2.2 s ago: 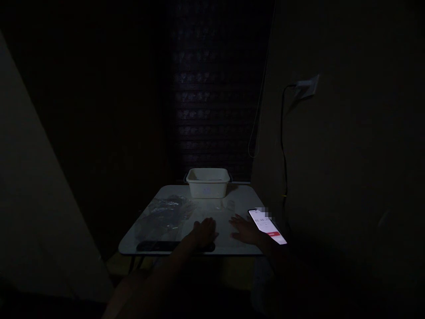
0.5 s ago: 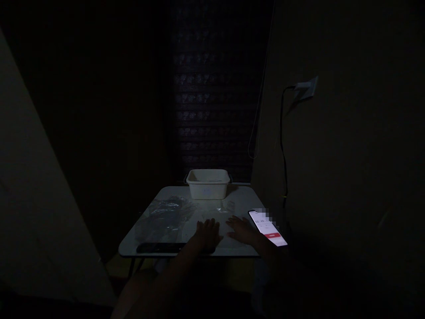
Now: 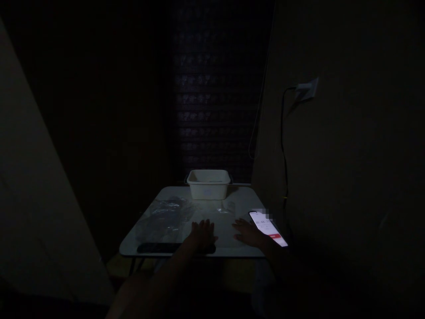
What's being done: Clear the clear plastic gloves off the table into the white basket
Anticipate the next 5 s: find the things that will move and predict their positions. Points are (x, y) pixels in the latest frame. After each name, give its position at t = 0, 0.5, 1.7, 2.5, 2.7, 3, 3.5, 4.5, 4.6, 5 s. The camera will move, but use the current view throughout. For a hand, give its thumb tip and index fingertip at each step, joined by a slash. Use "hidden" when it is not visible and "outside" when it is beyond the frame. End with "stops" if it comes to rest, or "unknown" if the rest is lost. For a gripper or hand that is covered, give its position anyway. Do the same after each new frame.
left hand: (217, 238)/(214, 225) (222, 239)/(219, 226) (220, 238)/(217, 226) (223, 240)/(221, 229) (220, 238)/(217, 231) (223, 236)/(219, 231) (221, 235)/(217, 231) (236, 256)/(235, 252) (236, 257)/(235, 252) (233, 262)/(232, 256)
right hand: (235, 237)/(232, 226) (230, 238)/(227, 227) (231, 234)/(226, 224) (237, 233)/(225, 223) (240, 232)/(229, 222) (235, 229)/(224, 220) (250, 225)/(243, 221) (242, 219)/(242, 220) (241, 218)/(241, 220) (232, 216)/(232, 218)

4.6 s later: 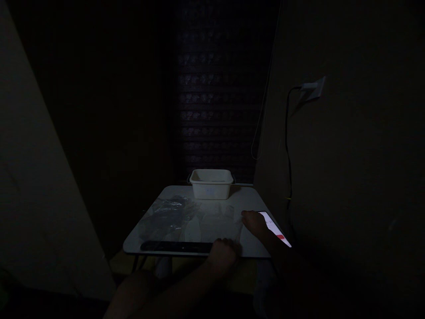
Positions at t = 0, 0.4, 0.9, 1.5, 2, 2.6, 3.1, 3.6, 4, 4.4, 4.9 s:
clear plastic glove: (224, 222) (219, 222) stops
left hand: (239, 257)/(238, 253) (236, 262)/(235, 256) (231, 252)/(228, 250) (239, 266)/(239, 249) (237, 268)/(235, 256) (237, 265)/(235, 253) (240, 267)/(237, 251) (240, 271)/(235, 255) (240, 276)/(234, 266) (236, 262)/(232, 257) (199, 215)/(199, 220)
right hand: (244, 218)/(244, 220) (235, 215)/(234, 218) (233, 215)/(227, 208) (235, 221)/(234, 223) (227, 225)/(222, 225) (233, 222)/(228, 215) (234, 239)/(230, 217) (233, 228)/(233, 216) (233, 225)/(235, 218) (236, 220)/(236, 216) unknown

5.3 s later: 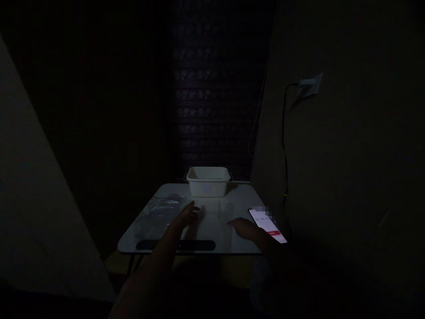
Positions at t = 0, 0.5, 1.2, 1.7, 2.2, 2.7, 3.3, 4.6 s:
left hand: (193, 202)/(200, 211) (199, 201)/(201, 211) (205, 203)/(207, 208) (204, 207)/(207, 210) (208, 228)/(206, 218) (211, 231)/(209, 219) (213, 233)/(211, 221) (213, 229)/(215, 237)
right hand: (237, 229)/(226, 226) (236, 233)/(224, 229) (236, 233)/(225, 228) (236, 233)/(225, 228) (234, 229)/(225, 226) (214, 228)/(213, 215) (214, 226)/(214, 216) (243, 238)/(230, 222)

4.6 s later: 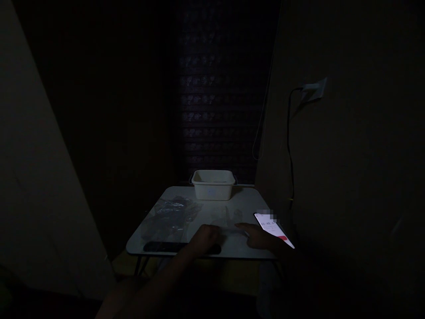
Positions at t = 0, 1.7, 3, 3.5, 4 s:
clear plastic glove: (224, 224) (229, 225) (231, 227) stops
left hand: (219, 232)/(221, 241) (215, 231)/(215, 225) (217, 227)/(216, 232) (229, 242)/(229, 228) (232, 250)/(227, 234)
right hand: (249, 242)/(235, 226) (245, 230)/(242, 221) (245, 221)/(244, 219) (246, 222)/(247, 221) (248, 221)/(249, 219)

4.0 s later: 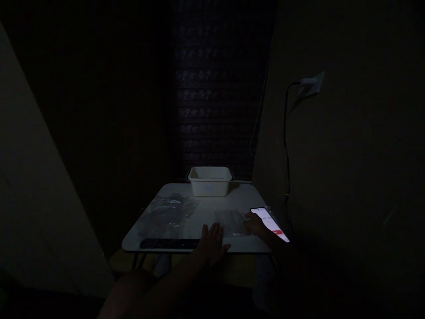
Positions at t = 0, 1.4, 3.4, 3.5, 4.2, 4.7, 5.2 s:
clear plastic glove: (230, 222) (232, 223) (232, 224) (232, 224) (229, 223) (227, 223) (216, 223)

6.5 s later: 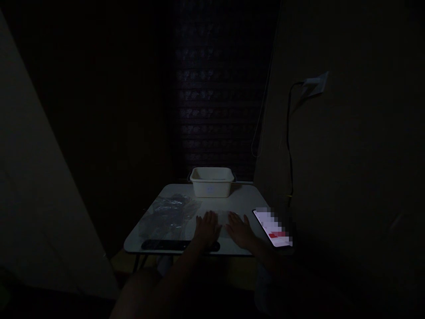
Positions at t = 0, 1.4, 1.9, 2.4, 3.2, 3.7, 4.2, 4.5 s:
left hand: (220, 227)/(216, 216) (216, 225)/(211, 215) (225, 236)/(225, 235) (227, 238)/(227, 240) (209, 203)/(210, 207) (212, 211)/(214, 208) (210, 215)/(214, 216) (211, 217)/(214, 219)

